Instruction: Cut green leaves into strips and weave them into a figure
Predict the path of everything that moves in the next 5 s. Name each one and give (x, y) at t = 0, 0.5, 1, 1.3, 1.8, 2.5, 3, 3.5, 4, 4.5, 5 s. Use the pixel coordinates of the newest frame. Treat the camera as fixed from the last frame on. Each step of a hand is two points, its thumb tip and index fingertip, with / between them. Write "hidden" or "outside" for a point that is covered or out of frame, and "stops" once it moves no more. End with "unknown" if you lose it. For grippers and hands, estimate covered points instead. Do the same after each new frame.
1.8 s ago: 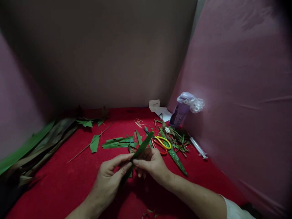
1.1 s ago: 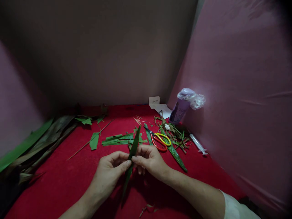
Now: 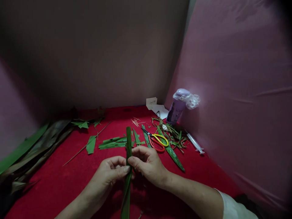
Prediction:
folded green leaf strip: (129, 167) (130, 167) (132, 169) (132, 170) (134, 172) (123, 159) (121, 158) (117, 157) (130, 171) (134, 173) (131, 170)
left hand: (132, 168)/(130, 170) (134, 168)/(129, 172) (136, 170)/(130, 174) (138, 172)/(132, 175) (138, 175)/(132, 178) (124, 155)/(119, 157) (123, 157)/(117, 154) (125, 159)/(125, 154) (124, 167)/(130, 163) (124, 171)/(134, 160) (128, 158)/(127, 162)
right hand: (128, 158)/(129, 158) (130, 158)/(134, 161) (133, 150)/(138, 155) (134, 148)/(139, 153) (138, 140)/(145, 149) (123, 172)/(129, 171) (126, 169)/(130, 173) (131, 159)/(126, 160) (133, 150)/(132, 162) (131, 155)/(135, 162) (128, 158)/(132, 165)

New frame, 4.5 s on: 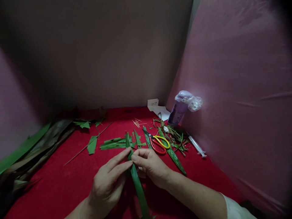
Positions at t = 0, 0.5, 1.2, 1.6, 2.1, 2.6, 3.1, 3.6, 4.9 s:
folded green leaf strip: (135, 175) (132, 171) (130, 176) (131, 174) (130, 174) (130, 173) (129, 173) (129, 174) (129, 167)
left hand: (124, 173)/(135, 162) (130, 159)/(128, 163) (127, 158)/(124, 164) (124, 157)/(122, 156) (120, 154)/(114, 155) (116, 153)/(111, 154) (115, 153)/(111, 154) (114, 150)/(111, 152) (129, 160)/(127, 163)
right hand: (132, 156)/(136, 163) (129, 159)/(133, 167) (128, 165)/(132, 175) (129, 167)/(132, 174) (129, 168)/(130, 175) (129, 168)/(130, 175) (129, 169)/(130, 176) (129, 169)/(130, 176) (131, 162)/(133, 169)

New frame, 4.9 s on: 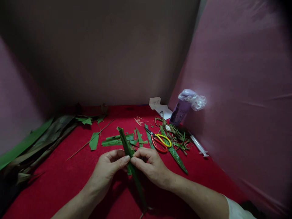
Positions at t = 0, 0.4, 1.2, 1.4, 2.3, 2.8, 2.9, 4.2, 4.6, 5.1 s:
folded green leaf strip: (131, 164) (129, 164) (128, 164) (128, 161) (129, 160) (128, 157) (128, 157) (127, 159) (127, 159) (129, 161)
scissors with red and yellow handles: (158, 139) (158, 139) (158, 139) (161, 142) (145, 178) (143, 179) (143, 179) (141, 182) (148, 174) (141, 164)
left hand: (131, 157)/(129, 160) (130, 154)/(128, 158) (128, 152)/(122, 159) (127, 152)/(122, 156) (127, 158)/(126, 154) (128, 158)/(128, 155) (128, 158)/(128, 155) (129, 157)/(129, 158) (126, 155)/(126, 154) (130, 161)/(128, 160)
right hand: (133, 159)/(135, 166) (139, 144)/(139, 153) (166, 145)/(160, 138) (160, 154)/(156, 136) (134, 207)/(141, 169) (133, 195)/(138, 168) (134, 193)/(138, 167) (133, 192)/(137, 169) (135, 194)/(142, 165) (131, 164)/(137, 152)

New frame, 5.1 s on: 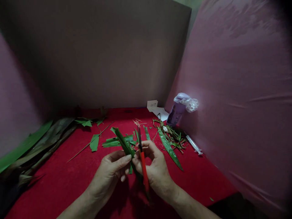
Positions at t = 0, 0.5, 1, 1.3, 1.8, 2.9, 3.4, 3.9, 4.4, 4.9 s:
scissors with red and yellow handles: (143, 158) (142, 161) (143, 161) (143, 158) (148, 173) (146, 174) (147, 175) (145, 174) stops
left hand: (132, 157)/(130, 157) (130, 153)/(130, 152) (130, 153)/(128, 153) (130, 151)/(127, 152) (129, 150)/(126, 150) (129, 152)/(127, 152) (129, 151)/(125, 152) (129, 152)/(126, 152) stops
right hand: (133, 161)/(138, 149) (137, 167)/(138, 152) (137, 166)/(138, 152) (136, 164)/(140, 150) (139, 198)/(147, 169) (133, 192)/(143, 169) (135, 192)/(146, 171) (134, 187)/(143, 172) (136, 182)/(142, 173) (134, 186)/(142, 174)

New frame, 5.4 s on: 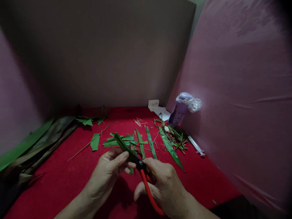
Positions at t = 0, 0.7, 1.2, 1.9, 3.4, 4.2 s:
scissors with red and yellow handles: (144, 174) (145, 174) (144, 174) (144, 174) (143, 155) (141, 157)
right hand: (132, 189)/(145, 177) (138, 178)/(141, 175) (137, 180)/(142, 178) (131, 194)/(142, 177) (133, 162)/(136, 149) (136, 167)/(136, 151)

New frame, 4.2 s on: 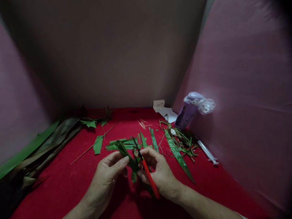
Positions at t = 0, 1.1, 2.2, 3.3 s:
folded green leaf strip: (132, 164) (135, 167) (128, 193) (141, 161)
scissors with red and yellow handles: (145, 166) (146, 170) (144, 193) (153, 161)
left hand: (132, 158)/(130, 157) (128, 158)/(128, 158) (139, 179)/(134, 185) (141, 171)/(142, 177)
right hand: (139, 177)/(139, 159) (143, 176)/(141, 162) (142, 201)/(141, 204) (141, 168)/(147, 150)

